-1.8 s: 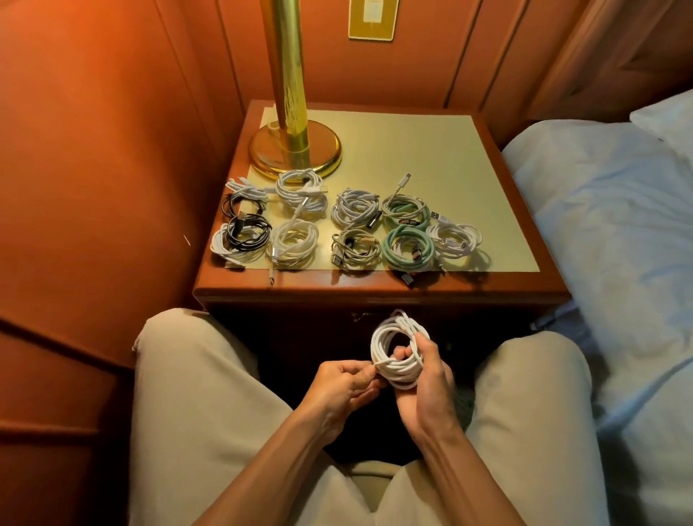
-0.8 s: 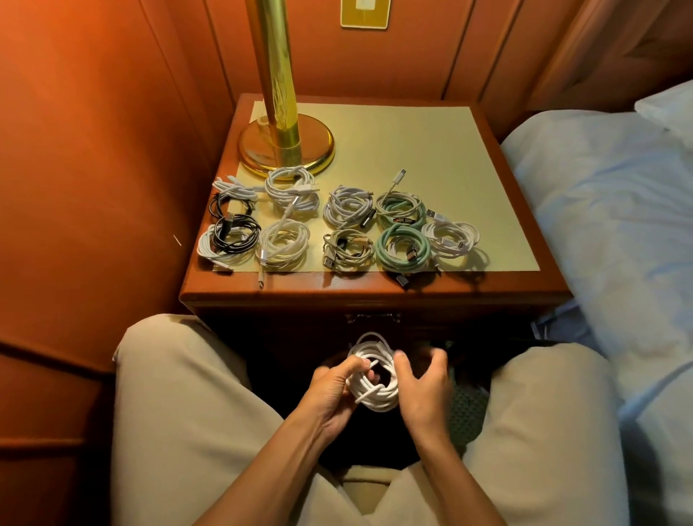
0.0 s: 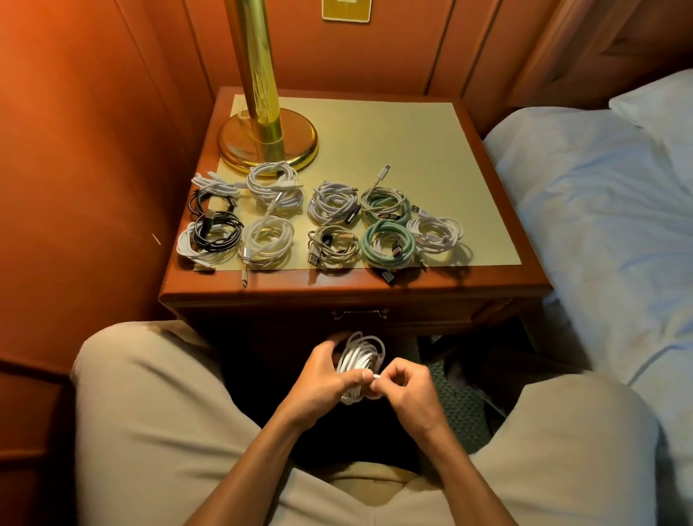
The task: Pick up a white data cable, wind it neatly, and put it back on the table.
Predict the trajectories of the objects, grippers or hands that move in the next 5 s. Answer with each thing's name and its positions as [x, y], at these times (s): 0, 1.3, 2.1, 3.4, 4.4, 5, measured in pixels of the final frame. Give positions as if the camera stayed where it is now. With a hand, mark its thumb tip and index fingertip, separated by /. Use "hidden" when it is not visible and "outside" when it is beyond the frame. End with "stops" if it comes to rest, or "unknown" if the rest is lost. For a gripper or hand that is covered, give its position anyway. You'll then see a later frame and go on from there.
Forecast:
large white cable coil: [360, 367] [351, 387] [338, 404] [383, 369] [431, 392] [395, 370]
left hand: [378, 372]/[355, 333] [359, 345]/[357, 359] [333, 360]/[342, 381] [360, 360]/[358, 391] [350, 351]/[358, 376] [354, 379]/[361, 393]
right hand: [370, 379]/[380, 388] [363, 383]/[352, 376] [336, 408]/[334, 378] [376, 374]/[404, 329] [442, 376]/[453, 374] [415, 373]/[415, 371]

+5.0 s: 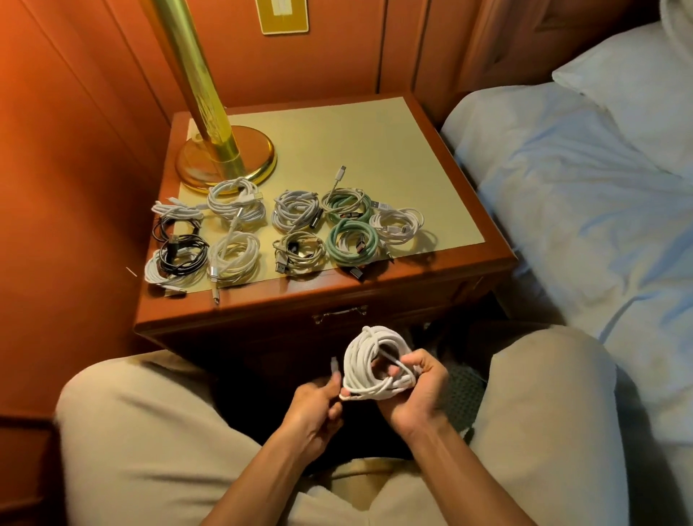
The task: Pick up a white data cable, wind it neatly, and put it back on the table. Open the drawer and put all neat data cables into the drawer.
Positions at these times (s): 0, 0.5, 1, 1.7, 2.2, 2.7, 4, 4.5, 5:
large white cable coil: [378, 363] [344, 380] [329, 392] [366, 398] [407, 306] [394, 132] [387, 151] stops
left hand: [342, 379]/[349, 391] [346, 396]/[350, 374] [327, 370]/[331, 371] [366, 391]/[374, 359] [367, 307]/[369, 283] [314, 146]/[315, 139] [337, 171]/[342, 161] [331, 335]/[339, 338] [310, 323]/[319, 322]
right hand: [395, 363]/[395, 361] [358, 361]/[350, 363] [341, 377]/[341, 358] [377, 337]/[372, 355] [434, 252]/[419, 268] [425, 99]/[408, 109] [458, 228]/[459, 216] [378, 316]/[375, 315] [356, 317]/[350, 315]

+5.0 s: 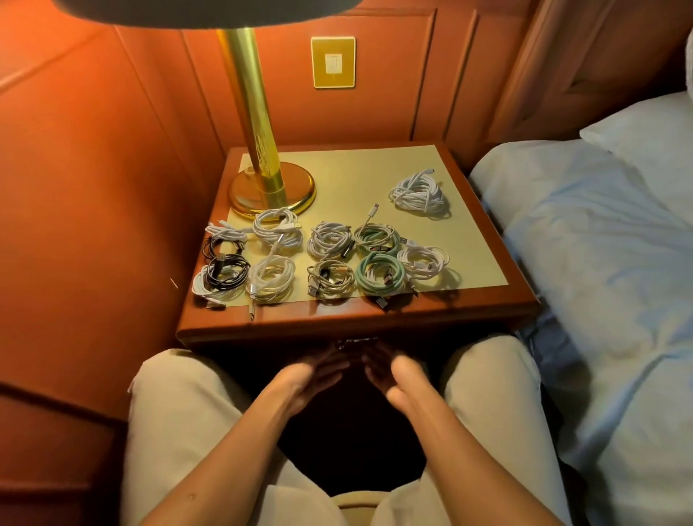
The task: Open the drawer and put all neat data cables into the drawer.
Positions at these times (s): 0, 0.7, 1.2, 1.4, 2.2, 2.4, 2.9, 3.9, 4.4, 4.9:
wooden drawer: [356, 343] [360, 350] [365, 363] [364, 364] [371, 416] [373, 413] [375, 423] [375, 481] stops
cream cable coil: [272, 278] [272, 278] [272, 278] [272, 278] [272, 278] [272, 278] [272, 278] [272, 278] [272, 278] [258, 281]
left hand: [332, 348]/[340, 348] [349, 356]/[352, 352] [352, 376]/[359, 373] [353, 379]/[359, 377] [351, 458]/[349, 478] [324, 401]/[325, 409] [320, 406]/[317, 412] [320, 444]/[319, 447] [233, 296]/[231, 257] [229, 302]/[241, 255]
right hand: [377, 346]/[371, 344] [370, 351]/[373, 347] [377, 378]/[376, 370] [380, 382]/[376, 377] [399, 449]/[394, 458] [409, 397]/[409, 411] [402, 398]/[409, 408] [382, 435]/[382, 438] [262, 285]/[259, 259] [256, 304]/[239, 256]

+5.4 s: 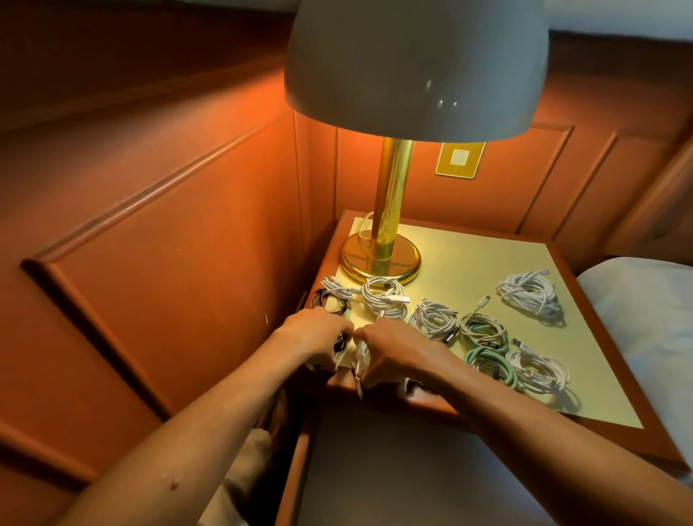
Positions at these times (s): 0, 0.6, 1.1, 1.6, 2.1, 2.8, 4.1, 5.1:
black coil stacked on white cable coil: [335, 342] [316, 352] [333, 406] [357, 508] [351, 524] outside hidden hidden
cream cable coil: [365, 356] [367, 342] [392, 388] [414, 510] outside outside hidden hidden
left hand: [333, 367]/[350, 335] [326, 366]/[340, 341] [349, 423]/[371, 397] outside/[381, 481] outside/[354, 503] outside/[353, 504] [346, 287]/[347, 278] [344, 316]/[341, 283]
right hand: [361, 378]/[354, 338] [358, 363]/[350, 319] [378, 420]/[364, 352] outside/[384, 474] outside/[397, 514] outside/[398, 513] [403, 325]/[398, 299] [360, 314]/[369, 277]

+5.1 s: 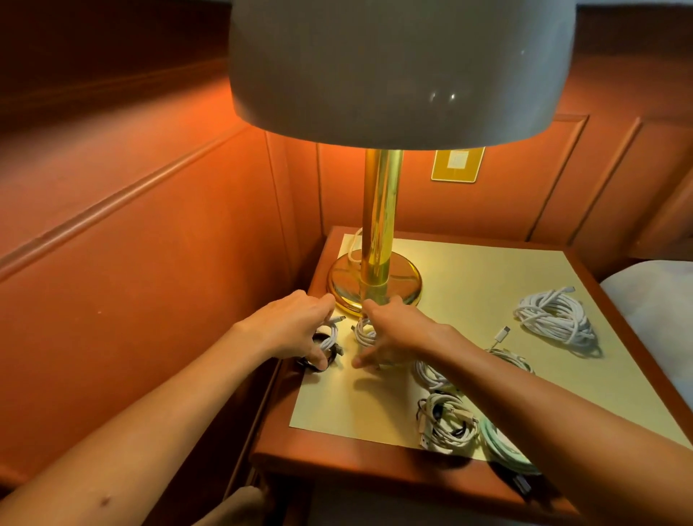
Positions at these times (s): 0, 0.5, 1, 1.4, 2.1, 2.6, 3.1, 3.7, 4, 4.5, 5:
small black and white cable bunch: [324, 344] [323, 349] [315, 361] [330, 465] outside outside outside outside stops
white cable coil: [369, 333] [366, 337] [361, 331] [396, 454] outside outside outside stops
mint green cable coil: [506, 448] [506, 448] [506, 448] [506, 448] [506, 448] [506, 448] [506, 448] [506, 448] [515, 442] [501, 448] [495, 461]
left hand: [332, 365]/[327, 322] [332, 375]/[321, 342] [319, 386]/[298, 361] [343, 494]/[335, 450] outside outside outside [460, 457]/[466, 385] [479, 465]/[475, 388] [456, 453]/[463, 405] [453, 470]/[453, 414]
right hand: [351, 361]/[361, 311] [359, 357]/[360, 312] [354, 361]/[349, 312] [380, 497]/[369, 409] outside outside outside [512, 478]/[490, 399] [527, 482]/[498, 403] [507, 495]/[468, 406] [522, 511]/[463, 418]

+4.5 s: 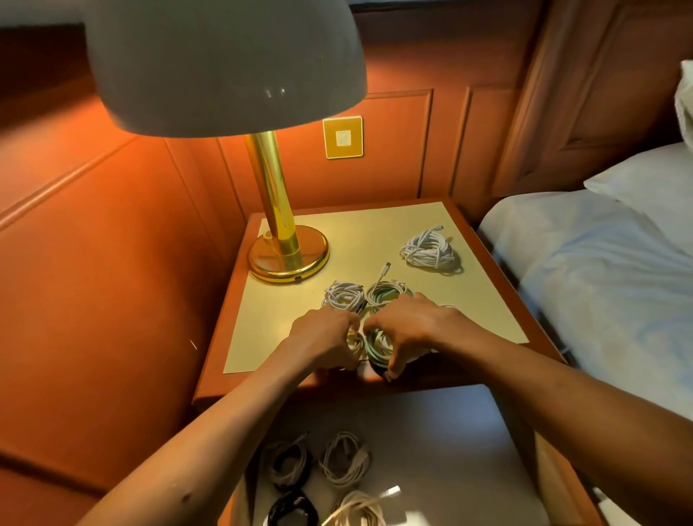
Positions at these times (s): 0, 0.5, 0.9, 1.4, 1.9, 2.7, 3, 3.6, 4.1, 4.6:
gold-beige cable coil: [352, 342] [345, 348] [324, 370] [377, 444] [430, 501] [419, 505] stops
mint green cable coil: [381, 345] [378, 355] [380, 369] [429, 446] [467, 496] [471, 492] stops
green and beige cable coil: [389, 295] [389, 295] [389, 295] [389, 295] [389, 295] [389, 295] [389, 295] [401, 302] [406, 307] [429, 361]
thin white cable coil: [437, 318] [437, 318] [437, 318] [437, 318] [437, 318] [437, 318] [437, 318] [429, 318] [432, 319] [474, 362]
left hand: [353, 358]/[358, 326] [350, 369]/[351, 333] [331, 394]/[333, 354] [386, 478]/[391, 421] [430, 494]/[420, 480] [437, 478]/[423, 451] [416, 385]/[410, 378] [409, 329]/[418, 272] [415, 324]/[421, 295] [440, 380]/[451, 341]
right hand: [384, 373]/[360, 325] [396, 381]/[357, 334] [395, 397]/[365, 355] [431, 468]/[401, 408] [480, 516]/[450, 466] [476, 464]/[440, 389] [455, 373]/[440, 335] [417, 341]/[425, 290] [425, 340]/[431, 311] [471, 392]/[474, 360]

